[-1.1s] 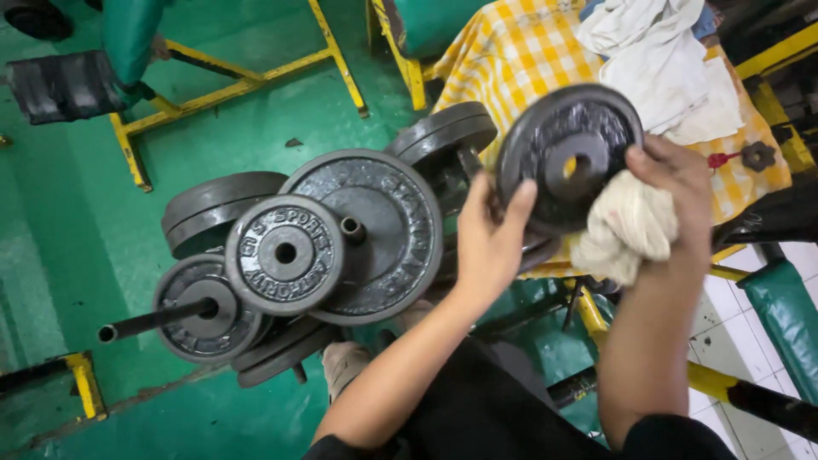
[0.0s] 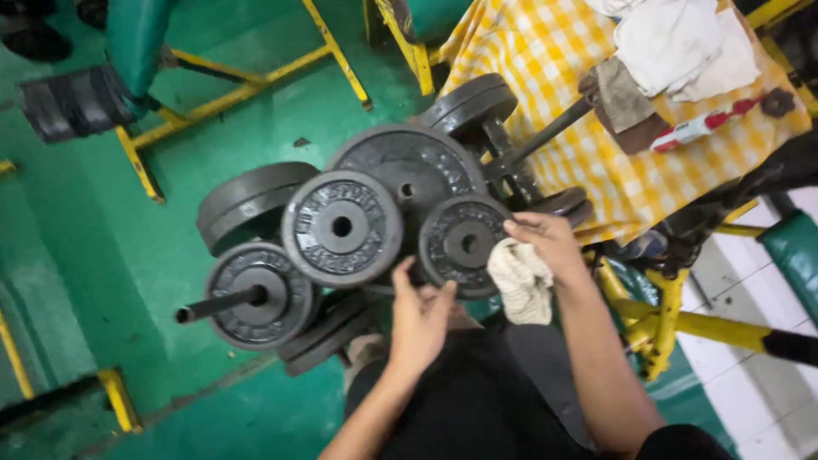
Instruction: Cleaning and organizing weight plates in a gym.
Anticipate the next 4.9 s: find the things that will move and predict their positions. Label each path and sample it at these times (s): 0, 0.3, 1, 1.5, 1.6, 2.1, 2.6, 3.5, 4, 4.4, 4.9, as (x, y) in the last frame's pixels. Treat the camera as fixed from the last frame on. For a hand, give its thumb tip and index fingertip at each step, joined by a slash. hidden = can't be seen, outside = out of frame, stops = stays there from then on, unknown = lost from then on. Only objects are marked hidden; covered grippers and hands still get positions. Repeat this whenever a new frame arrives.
small black weight plate: (468, 245) (464, 237) (459, 230) (455, 229) (454, 229) (456, 229) (455, 226) (450, 228) (446, 227) (438, 230) (449, 235)
cream cleaning cloth: (521, 280) (516, 271) (544, 217) (455, 209) (461, 223) (476, 228) (487, 227) (515, 226) (534, 244) (457, 197) (483, 228)
left hand: (451, 287)/(418, 260) (453, 291)/(422, 280) (455, 283)/(452, 251) (449, 272)/(431, 255) (448, 278)/(447, 272) (443, 279)/(449, 272) (443, 276)/(447, 270) (441, 273)/(443, 269) (449, 281)/(438, 265) (435, 277)/(435, 266) (435, 281)/(435, 270)
right hand: (509, 228)/(503, 221) (505, 216)/(498, 210) (579, 188)/(577, 171) (434, 254)/(432, 218) (446, 275)/(441, 243) (469, 266)/(460, 235) (484, 260)/(478, 228) (502, 251)/(508, 227) (542, 286)/(541, 268) (469, 202)/(472, 188) (503, 243)/(506, 237)

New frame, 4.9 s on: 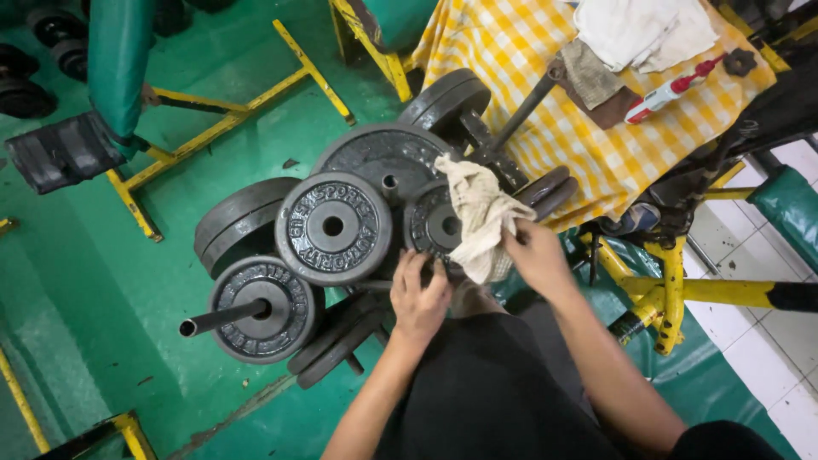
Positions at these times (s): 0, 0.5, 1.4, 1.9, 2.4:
small black weight plate: (450, 226) (452, 224) (451, 229) (469, 239) (440, 278)
cream cleaning cloth: (482, 217) (472, 213) (459, 203) (498, 227) (459, 234)
left hand: (442, 273)/(441, 261) (453, 277)/(444, 263) (490, 246)/(457, 200) (473, 260)/(442, 189) (366, 245)/(434, 208)
right hand: (504, 229)/(506, 224) (475, 204)/(488, 191) (479, 226)/(489, 184) (512, 238)/(525, 199) (470, 225)/(475, 191)

